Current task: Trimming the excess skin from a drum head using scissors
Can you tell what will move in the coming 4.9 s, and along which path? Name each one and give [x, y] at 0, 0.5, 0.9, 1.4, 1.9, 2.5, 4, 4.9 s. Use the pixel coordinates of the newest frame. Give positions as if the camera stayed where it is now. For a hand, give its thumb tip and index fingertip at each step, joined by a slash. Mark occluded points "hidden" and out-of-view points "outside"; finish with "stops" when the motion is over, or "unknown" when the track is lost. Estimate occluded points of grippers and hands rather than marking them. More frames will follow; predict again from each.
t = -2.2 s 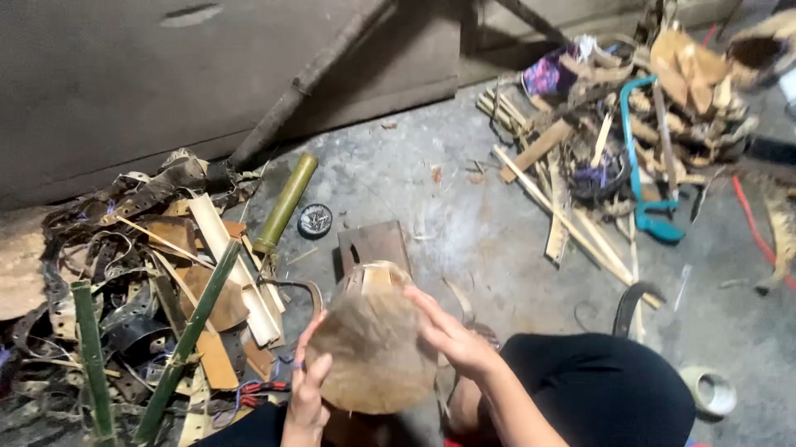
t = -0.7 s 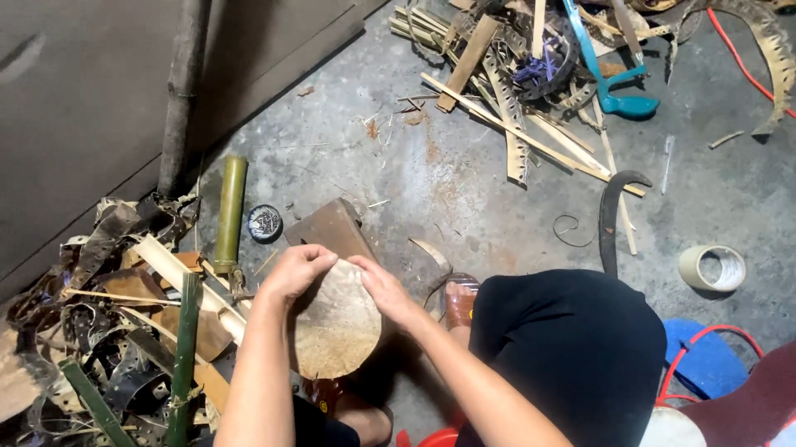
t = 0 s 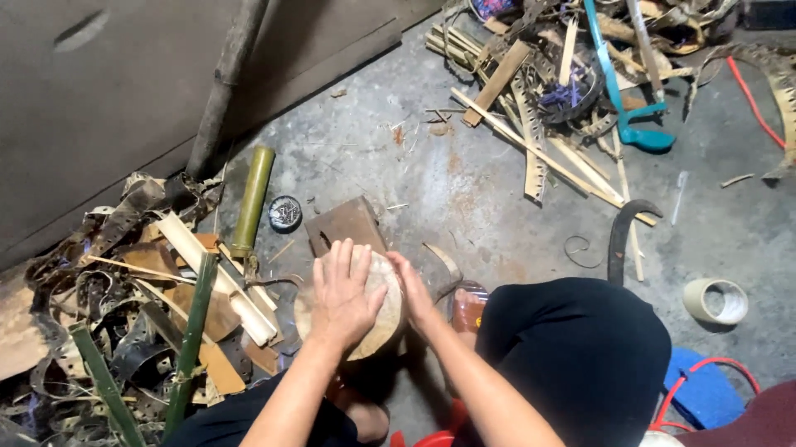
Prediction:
round tan drum skin: [350, 305] [354, 290] [356, 225] [333, 200] [334, 243] [350, 267] [281, 306] [316, 303]
wooden stave drum body: [354, 313] [358, 324] [342, 312] [356, 304] [352, 334] [356, 313] [338, 299] [348, 305]
left hand: [387, 286]/[367, 250] [335, 352]/[302, 317] [328, 332]/[289, 289] [288, 302]/[317, 279] [278, 294]/[302, 262] [321, 328]/[311, 290] [366, 314]/[350, 273] [383, 319]/[382, 283]
right hand: [403, 260]/[383, 252] [391, 317]/[385, 277] [377, 317]/[373, 272] [363, 348]/[372, 268] [373, 318]/[376, 261] [386, 296]/[372, 261] [380, 308]/[359, 269] [385, 307]/[373, 260]

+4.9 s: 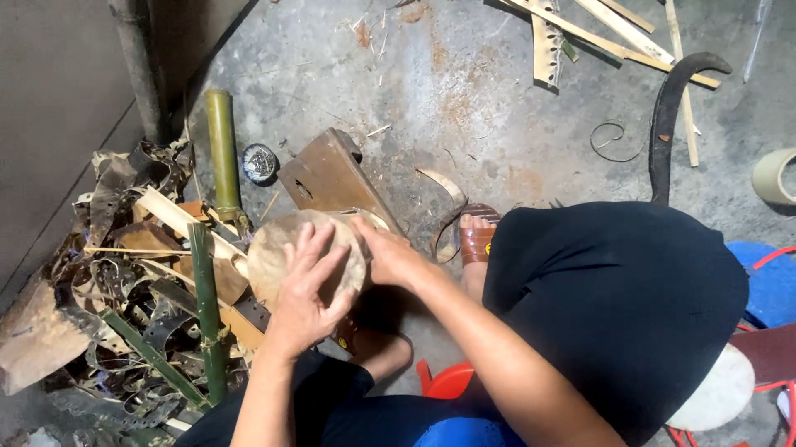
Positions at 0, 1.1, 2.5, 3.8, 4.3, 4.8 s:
left hand: [356, 289]/[349, 247] [337, 320]/[325, 301] [349, 288]/[329, 288] [271, 160]/[277, 160] [277, 169]/[283, 171] [190, 179]/[187, 179]
right hand: [370, 264]/[347, 213] [375, 262]/[342, 224] [378, 275]/[360, 234] unknown

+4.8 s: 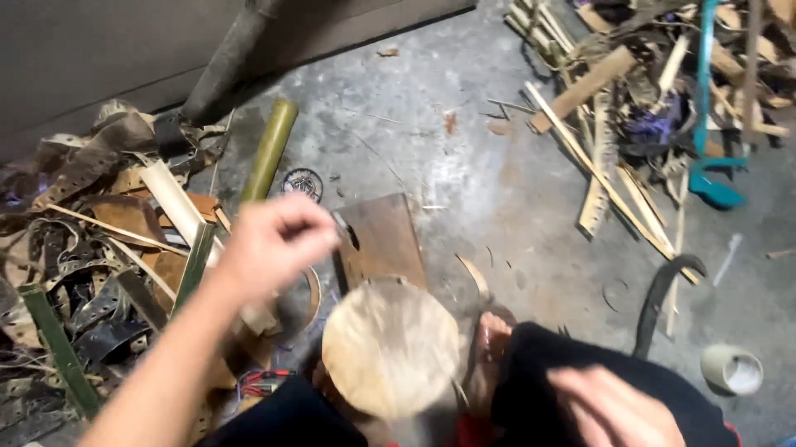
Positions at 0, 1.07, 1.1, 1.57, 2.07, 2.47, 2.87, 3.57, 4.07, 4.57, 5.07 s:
round tan drum skin: [391, 350] [391, 350] [391, 350] [391, 350] [391, 350] [391, 350] [391, 350] [374, 348] [346, 365] [381, 356] [373, 350]
wooden stave drum body: [388, 329] [388, 329] [388, 329] [388, 329] [388, 329] [388, 329] [388, 329] [370, 342] [362, 331] [380, 328] [376, 331]
large metal scissors: hidden hidden hidden hidden [565, 371] [544, 371] [518, 372] [455, 374] [446, 403] [446, 390] [442, 369]
small metal nail: [338, 222] [446, 401] [448, 399] hidden hidden hidden hidden hidden hidden hidden hidden
left hand: [333, 237]/[334, 238] [441, 402]/[446, 397] [436, 400]/[441, 393] [261, 311]/[249, 299] [276, 318]/[261, 311] [333, 377]/[335, 362] [301, 371]/[286, 357] [429, 349]/[395, 293] [377, 357]/[353, 301] [428, 357]/[394, 294] [423, 355]/[391, 294]
right hand: [561, 395]/[547, 379] [456, 417]/[456, 403] [459, 422]/[458, 403] [655, 393]/[651, 376] [565, 394]/[580, 379] [638, 402]/[655, 401] outside [450, 399]/[456, 368] [443, 409]/[442, 373] [442, 417]/[445, 374] [439, 396]/[446, 381]

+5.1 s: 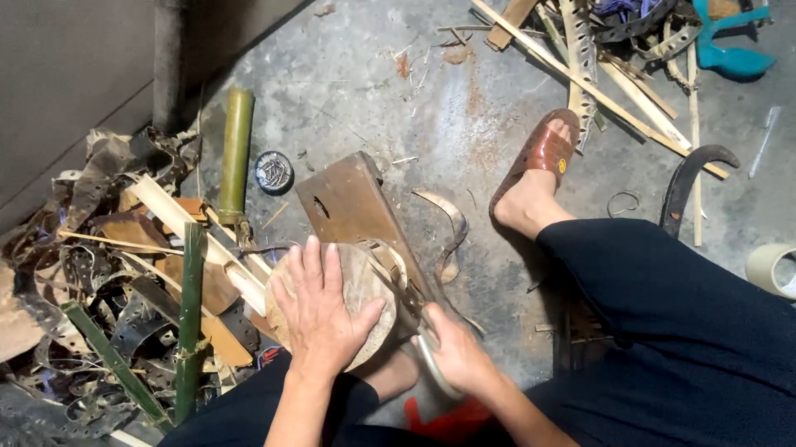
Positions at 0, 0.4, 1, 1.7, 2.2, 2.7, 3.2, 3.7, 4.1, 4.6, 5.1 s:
wooden stave drum body: [363, 292] [363, 292] [359, 295] [356, 295] [355, 294] [355, 294] [354, 295] [354, 300] stops
large metal scissors: [417, 317] [418, 310] [417, 309] [417, 297] [417, 285] [415, 285] [415, 295] [424, 291] [415, 281] stops
left hand: [383, 304]/[331, 248] [383, 305]/[330, 247] [390, 306]/[329, 247] [392, 304]/[332, 245] [390, 303]/[332, 245] [390, 303]/[333, 245] [393, 304]/[337, 246] [399, 310]/[343, 248] [395, 306]/[357, 260] [401, 310]/[366, 270] [401, 310]/[369, 269]
right hand: [415, 342]/[424, 328] [413, 345]/[427, 315] [421, 334]/[422, 328] [417, 313]/[423, 316] [409, 314]/[419, 288] [406, 313]/[422, 303] [421, 311]/[412, 319] [431, 324]/[435, 287] [406, 313]/[424, 293] [418, 307]/[426, 303] [415, 298]/[422, 297]

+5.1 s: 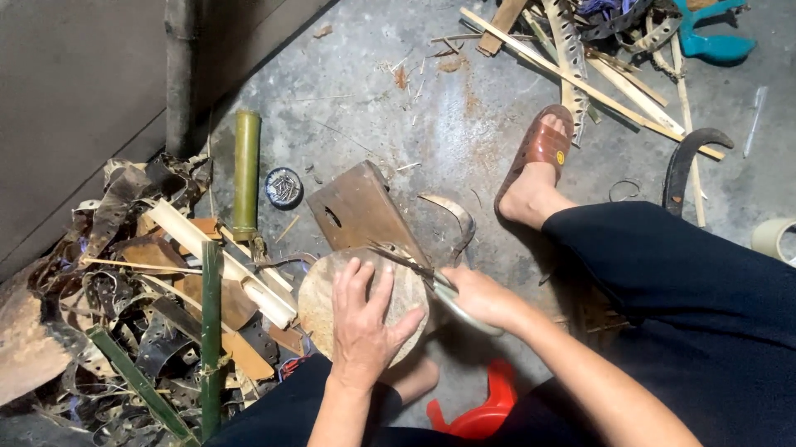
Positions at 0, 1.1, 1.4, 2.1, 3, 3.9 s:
large metal scissors: [434, 278] [435, 263] [437, 279] [428, 261] [423, 255] [431, 259]
left hand: [422, 307]/[389, 269] [421, 309]/[390, 273] [422, 311]/[393, 277] [421, 311]/[392, 276] [425, 314]/[399, 278] [433, 319]/[406, 280]
right hand: [433, 296]/[440, 296] [427, 288]/[441, 277] [429, 298]/[454, 300] [419, 288]/[432, 276] [434, 282]/[429, 275] [432, 274]/[444, 277]

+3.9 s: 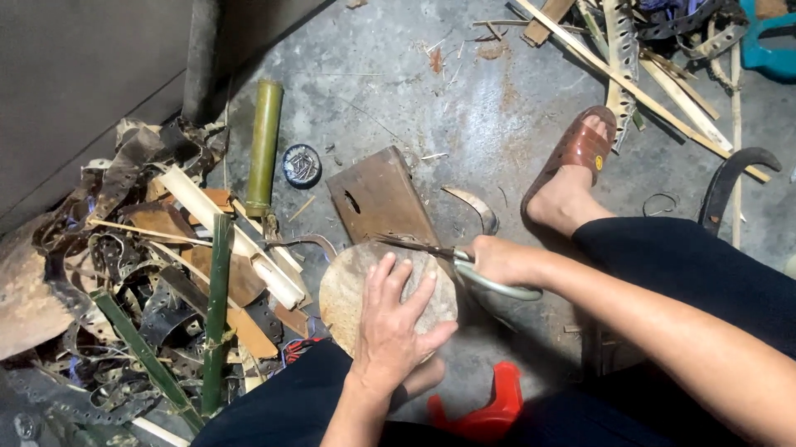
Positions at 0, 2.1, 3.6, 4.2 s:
round tan drum skin: [388, 304] [380, 300] [372, 291] [359, 364]
wooden stave drum body: [392, 304] [442, 307] [374, 373] [374, 373]
large metal scissors: [455, 257] [458, 276] [537, 334] [454, 402]
left hand: [456, 322]/[432, 279] [353, 303]/[308, 272] [330, 299]/[329, 302] outside/[467, 394]
right hand: [455, 273]/[466, 278] [443, 278]/[437, 265] [515, 354]/[501, 316] [473, 444]/[471, 433]

